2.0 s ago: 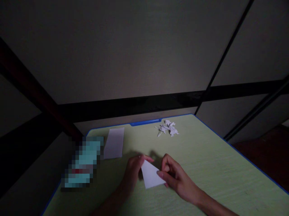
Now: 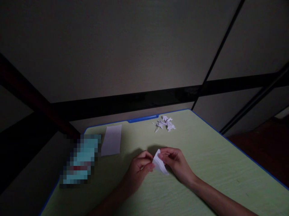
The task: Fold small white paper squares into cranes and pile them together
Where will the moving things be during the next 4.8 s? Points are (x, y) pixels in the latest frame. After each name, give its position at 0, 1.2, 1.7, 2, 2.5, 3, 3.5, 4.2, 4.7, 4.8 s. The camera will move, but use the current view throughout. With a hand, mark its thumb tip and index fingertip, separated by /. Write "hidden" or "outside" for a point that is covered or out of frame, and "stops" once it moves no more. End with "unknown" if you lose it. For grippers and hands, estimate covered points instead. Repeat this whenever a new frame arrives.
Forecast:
white folding paper sheet: (159, 163) (157, 166) (158, 167) (158, 167) (157, 168) (158, 170) (158, 171) (159, 165) (155, 160) (155, 160)
left hand: (155, 164)/(157, 174) (156, 162)/(151, 161) (156, 163)/(156, 167) (155, 162)/(154, 169) (154, 161)/(154, 169) (155, 163)/(152, 172) (156, 163)/(153, 173) (157, 163)/(157, 168) (154, 159)/(153, 165) (153, 158)/(152, 167)
right hand: (157, 156)/(157, 157) (157, 158)/(155, 164) (156, 158)/(155, 165) (156, 159)/(155, 167) (156, 160)/(157, 169) (155, 161)/(157, 164) (155, 160)/(160, 167) (158, 154)/(161, 164) (159, 155)/(159, 159) (160, 154)/(159, 159)

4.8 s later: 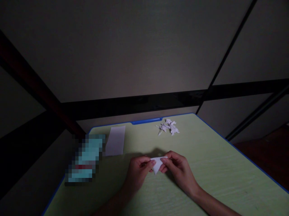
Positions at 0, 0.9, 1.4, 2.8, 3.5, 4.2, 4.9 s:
white folding paper sheet: (158, 164) (153, 167) (156, 161) (160, 173) (157, 173) (156, 167) (155, 169)
left hand: (156, 162)/(155, 170) (152, 158)/(148, 170) (156, 161)/(156, 170) (158, 170)/(153, 180) (156, 166)/(153, 176) (154, 162)/(144, 173) (153, 163)/(152, 173)
right hand: (163, 158)/(162, 163) (159, 162)/(158, 171) (161, 158)/(161, 167) (158, 164)/(164, 173) (158, 166)/(163, 175) (160, 166)/(157, 169) (157, 169)/(162, 180)

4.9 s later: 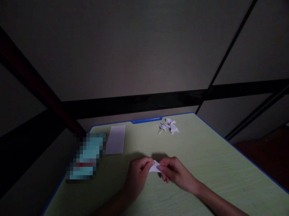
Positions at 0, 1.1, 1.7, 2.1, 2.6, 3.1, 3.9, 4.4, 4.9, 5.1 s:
white folding paper sheet: (155, 167) (160, 170) (157, 168) (157, 162) (157, 159) (157, 165) (162, 165) (164, 165) (156, 162) (157, 168)
left hand: (154, 161)/(152, 171) (157, 167)/(153, 179) (155, 166)/(149, 180) (154, 161)/(143, 172) (151, 158)/(148, 168) (152, 159)/(154, 158) (157, 167)/(158, 171) (160, 167)/(157, 173) (159, 169)/(150, 173) (158, 171)/(148, 173)
right hand: (157, 167)/(162, 178) (159, 163)/(164, 171) (157, 166)/(163, 176) (159, 161)/(170, 174) (162, 162)/(169, 174) (162, 163)/(167, 175) (160, 162)/(160, 167) (162, 156)/(161, 165) (158, 170)/(163, 162) (159, 172)/(160, 164)

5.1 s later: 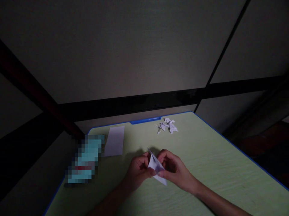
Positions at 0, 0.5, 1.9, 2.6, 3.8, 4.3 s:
white folding paper sheet: (156, 168) (158, 156) (159, 166) (156, 162) (157, 164) (157, 165)
left hand: (157, 172)/(148, 174) (150, 158)/(151, 159) (148, 155)/(145, 158) (153, 162)/(147, 150) (150, 162)/(159, 164) (146, 159)/(154, 157)
right hand: (159, 172)/(160, 164) (166, 152)/(170, 159) (164, 164)/(161, 145) (159, 164)/(160, 149) (165, 153)/(159, 156) (158, 162)/(157, 163)

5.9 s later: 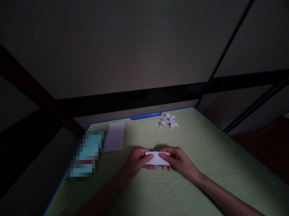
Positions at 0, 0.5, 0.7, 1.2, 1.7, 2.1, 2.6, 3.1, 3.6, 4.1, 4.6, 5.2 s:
white folding paper sheet: (157, 158) (157, 158) (157, 158) (155, 164) (157, 162) (159, 173) (157, 167) (161, 175) (170, 155) (163, 161) (166, 157) (157, 150)
left hand: (156, 155)/(157, 158) (157, 156)/(155, 158) (156, 155)/(155, 157) (157, 157)/(155, 163) (153, 156)/(150, 162) (157, 164)/(155, 172) (153, 160)/(150, 168) (160, 165)/(156, 173) (146, 152)/(147, 156) (159, 168)/(162, 159) (161, 166)/(158, 155) (150, 150)/(152, 148)
right hand: (159, 155)/(157, 159) (158, 155)/(158, 159) (158, 155)/(157, 158) (156, 159)/(156, 164) (159, 157)/(159, 162) (162, 166)/(162, 173) (176, 152)/(177, 156) (161, 162)/(169, 175) (174, 144)/(179, 155) (164, 153)/(165, 159) (162, 163)/(161, 146) (164, 148)/(163, 150)

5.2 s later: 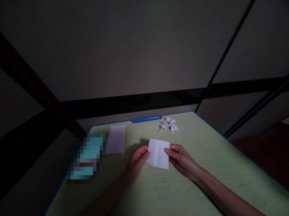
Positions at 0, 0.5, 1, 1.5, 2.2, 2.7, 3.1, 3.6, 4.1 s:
white folding paper sheet: (158, 154) (153, 149) (154, 154) (153, 155) (152, 146) (152, 146) (150, 145) (151, 144) (146, 144)
left hand: (151, 153)/(153, 151) (144, 150)/(145, 149) (153, 159)/(149, 149) (157, 163)/(153, 150) (139, 145)/(141, 143) (141, 147)/(143, 145) (142, 147)/(142, 143) (142, 147)/(143, 142) (136, 144)/(136, 140)
right hand: (165, 151)/(164, 153) (157, 147)/(158, 149) (153, 153)/(154, 153) (151, 156)/(154, 160) (161, 142)/(160, 141) (162, 142)/(160, 140) (161, 143)/(159, 140) (159, 146)/(159, 143) (163, 146)/(157, 141)

